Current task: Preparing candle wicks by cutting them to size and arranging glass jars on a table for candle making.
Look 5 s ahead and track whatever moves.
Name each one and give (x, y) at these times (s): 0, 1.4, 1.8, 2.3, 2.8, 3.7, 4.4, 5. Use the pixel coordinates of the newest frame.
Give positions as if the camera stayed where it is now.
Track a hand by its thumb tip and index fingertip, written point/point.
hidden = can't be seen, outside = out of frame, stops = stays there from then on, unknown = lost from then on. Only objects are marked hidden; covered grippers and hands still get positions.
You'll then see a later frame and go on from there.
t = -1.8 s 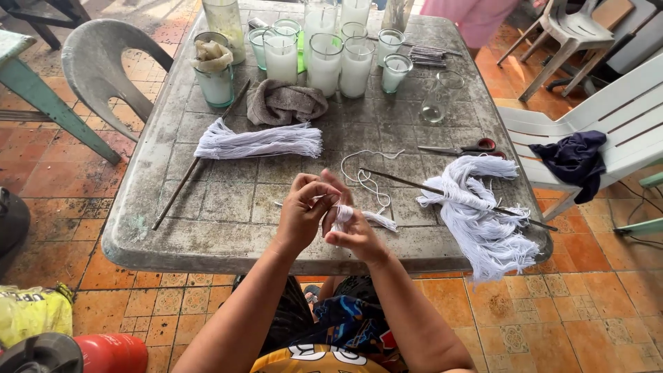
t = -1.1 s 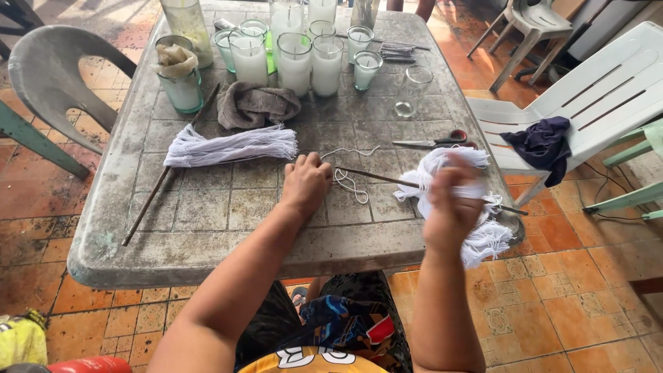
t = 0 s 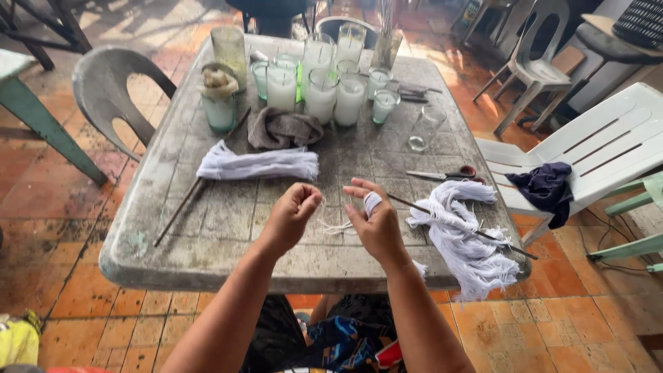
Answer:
small folded bundle of white wicks: (372, 203) (353, 238) (351, 242) (353, 250) (348, 255) (343, 221) (342, 229) (374, 223)
single white wick string: (331, 226) (290, 214) (301, 216) (297, 215) (299, 221) (240, 244) hidden hidden
left hand: (318, 196)/(319, 200) (234, 204)/(235, 200) (264, 205)/(261, 204) (246, 199)/(240, 201) (243, 217)/(234, 214) (321, 222)/(327, 213) (320, 224)/(321, 229) (336, 222)/(333, 221)
right hand: (346, 207)/(342, 192) (372, 200)/(369, 199) (373, 204)/(369, 201) (369, 206)/(365, 202) (357, 212)/(353, 211) (319, 220)/(318, 220) (323, 230)/(322, 229) (342, 218)/(345, 218)

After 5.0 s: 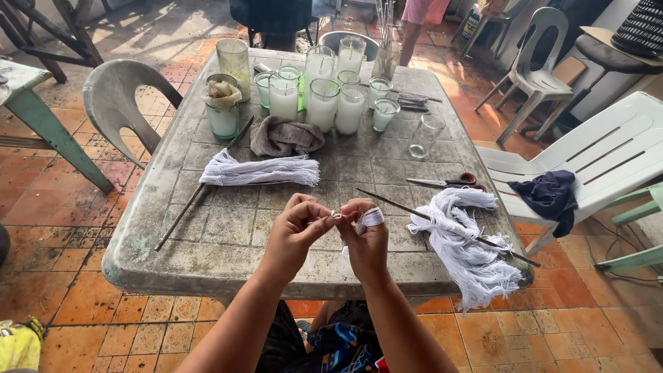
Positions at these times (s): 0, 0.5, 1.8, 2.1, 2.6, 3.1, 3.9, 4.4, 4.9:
small folded bundle of white wicks: (370, 220) (358, 226) (345, 223) (345, 236) (357, 243) (380, 222) (334, 245) (366, 233) hidden
stick with neatly hung white wicks: (245, 171) (245, 171) (245, 171) (245, 171) (251, 166) (272, 212) (298, 221) (310, 223) (296, 190)
left hand: (333, 218)/(331, 218) (335, 217)/(335, 213) (327, 233)/(339, 235) (211, 192)/(196, 184) (204, 198)/(199, 197) (215, 225)/(206, 227) (252, 227)/(237, 234) (276, 218)/(269, 216) (258, 182)/(284, 136)
right hand: (339, 214)/(342, 214) (367, 208)/(360, 217) (372, 200)/(359, 206) (383, 195)/(374, 193) (377, 189)/(371, 186) (387, 190)/(404, 163) (338, 225)/(339, 207) (401, 185)/(357, 167) (288, 264)/(275, 245)

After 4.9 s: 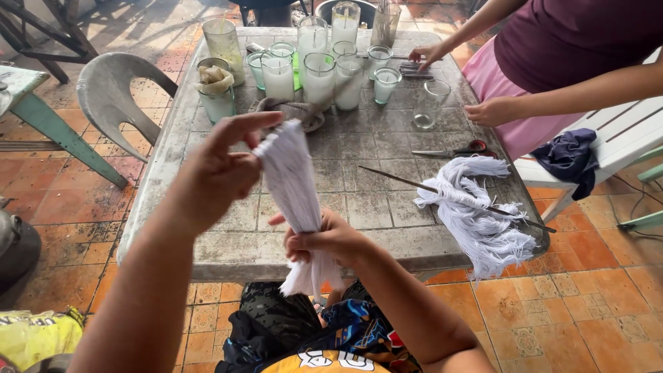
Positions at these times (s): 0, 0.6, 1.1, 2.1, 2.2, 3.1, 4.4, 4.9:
stick with neatly hung white wicks: (290, 171) (257, 142) (254, 147) stops
left hand: (250, 165)/(270, 115) (215, 141)/(213, 143) (262, 191)/(266, 181) (263, 192)/(267, 189) (264, 191)/(267, 188) (263, 191)/(265, 184) (245, 188)/(253, 198) (242, 191)/(247, 199)
right hand: (291, 245)/(277, 227) (324, 169)/(326, 156) (320, 178)/(318, 169) (322, 176)/(318, 172) (323, 175)/(318, 171) (327, 173)/(320, 173) (340, 156)/(325, 161) (343, 155)/(330, 153)

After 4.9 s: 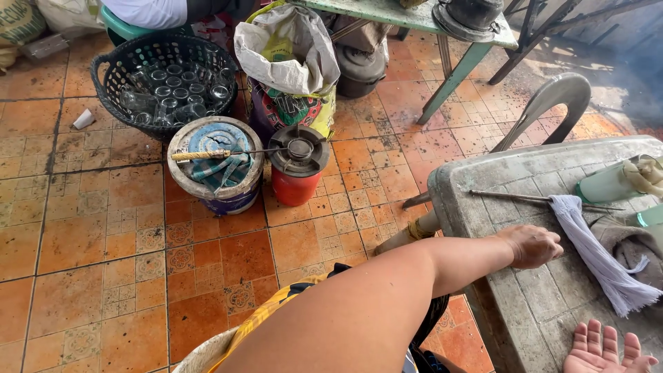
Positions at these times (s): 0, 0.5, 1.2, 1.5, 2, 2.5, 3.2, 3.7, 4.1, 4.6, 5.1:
left hand: (550, 250)/(542, 257) (547, 251)/(540, 256) (560, 254)/(555, 250) (534, 266)/(531, 263) (626, 337)/(604, 338) (600, 317)/(608, 322) (585, 318)/(598, 333) (587, 321)/(604, 336) outside outside outside
right hand: (656, 359)/(631, 335) (653, 360)/(627, 334) (654, 359)/(622, 333) outside/(662, 358) (626, 347)/(627, 336) (617, 339)/(622, 331) outside outside outside outside outside

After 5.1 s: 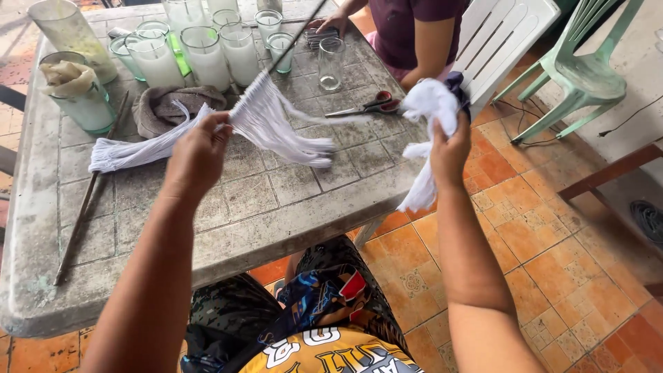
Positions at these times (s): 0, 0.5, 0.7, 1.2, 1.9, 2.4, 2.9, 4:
stick with neatly hung white wicks: (137, 151) (137, 151) (137, 151) (137, 151) (137, 151) (137, 151) (137, 151) (335, 93)
dark stick with hung white wicks: (269, 116) (231, 115) (267, 130) (252, 155) (352, 149) (370, 129) (354, 125) (354, 125)
loose pile of white wicks: (431, 130) (401, 184) stops
left hand: (227, 126)/(230, 117) (194, 106)/(202, 96) (246, 120)/(247, 119) (225, 160)/(224, 157) (285, 168)/(305, 151) (330, 128)/(346, 118) (87, 202)/(84, 196) (277, 106)/(322, 73)
right hand: (430, 118)/(451, 109) (338, 150)/(367, 91) (252, 167)/(293, 73) (282, 164)/(293, 166) (418, 166)/(420, 148) (357, 163)/(367, 132) (355, 166)/(363, 150) (303, 150)/(354, 71)

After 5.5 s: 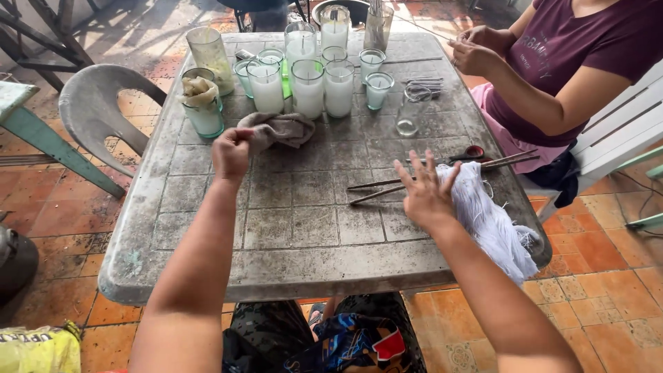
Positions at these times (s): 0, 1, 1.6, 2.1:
stick with neatly hung white wicks: (471, 197) (456, 202) stops
gray-brown rag: (276, 130) (258, 191) (286, 198) (232, 101)
left hand: (245, 137)/(254, 130) (245, 80)/(252, 77) (285, 201)/(281, 159) (240, 119)/(216, 88)
right hand: (411, 196)/(395, 164) (260, 204)/(263, 193) (313, 217)/(324, 180) (340, 242)/(340, 225)

